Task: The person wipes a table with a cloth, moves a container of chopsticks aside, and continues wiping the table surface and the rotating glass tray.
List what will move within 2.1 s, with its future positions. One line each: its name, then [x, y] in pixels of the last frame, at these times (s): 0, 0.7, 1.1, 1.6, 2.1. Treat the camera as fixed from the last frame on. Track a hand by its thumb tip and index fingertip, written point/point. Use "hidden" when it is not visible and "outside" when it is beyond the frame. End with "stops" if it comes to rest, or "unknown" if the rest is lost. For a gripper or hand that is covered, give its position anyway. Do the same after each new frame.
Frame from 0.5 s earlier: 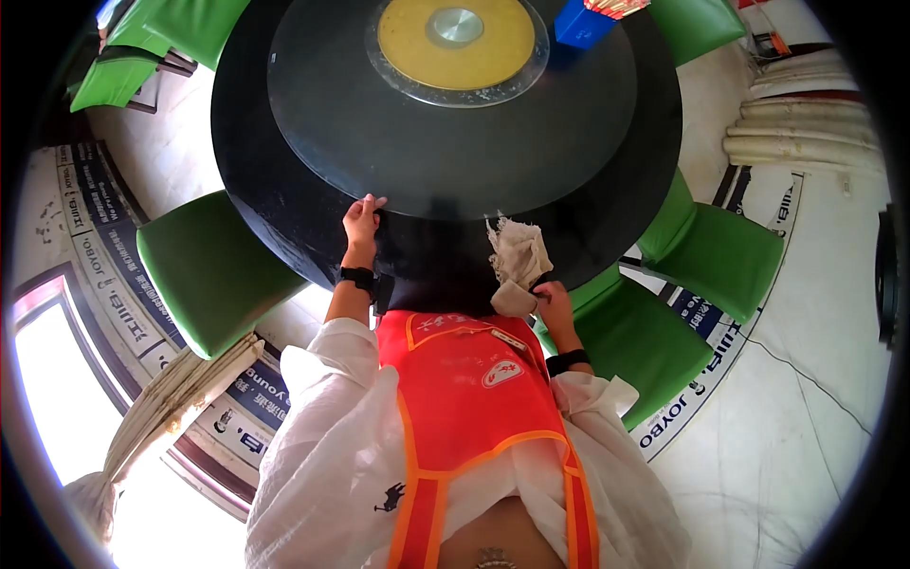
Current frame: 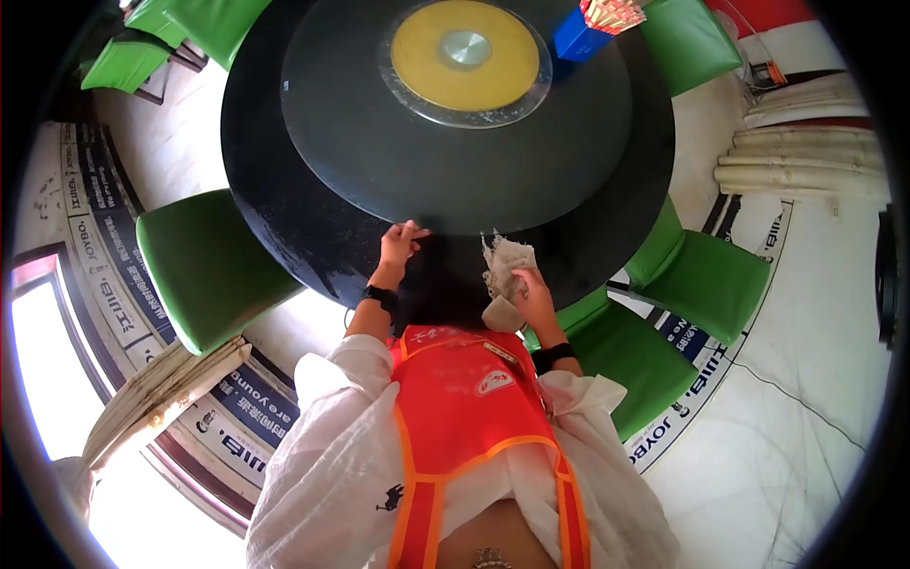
beige cleaning cloth: [506, 277] [499, 303] [504, 307] [506, 308] [514, 306]
left hand: [412, 221]/[417, 229] [370, 216]/[371, 212] [364, 204]/[366, 206] [368, 203]/[369, 210] [384, 210]/[383, 218]
right hand: [522, 291]/[515, 273] [501, 297]/[506, 287] [509, 301]/[515, 294] [511, 303]/[517, 297] [521, 294]/[526, 289]

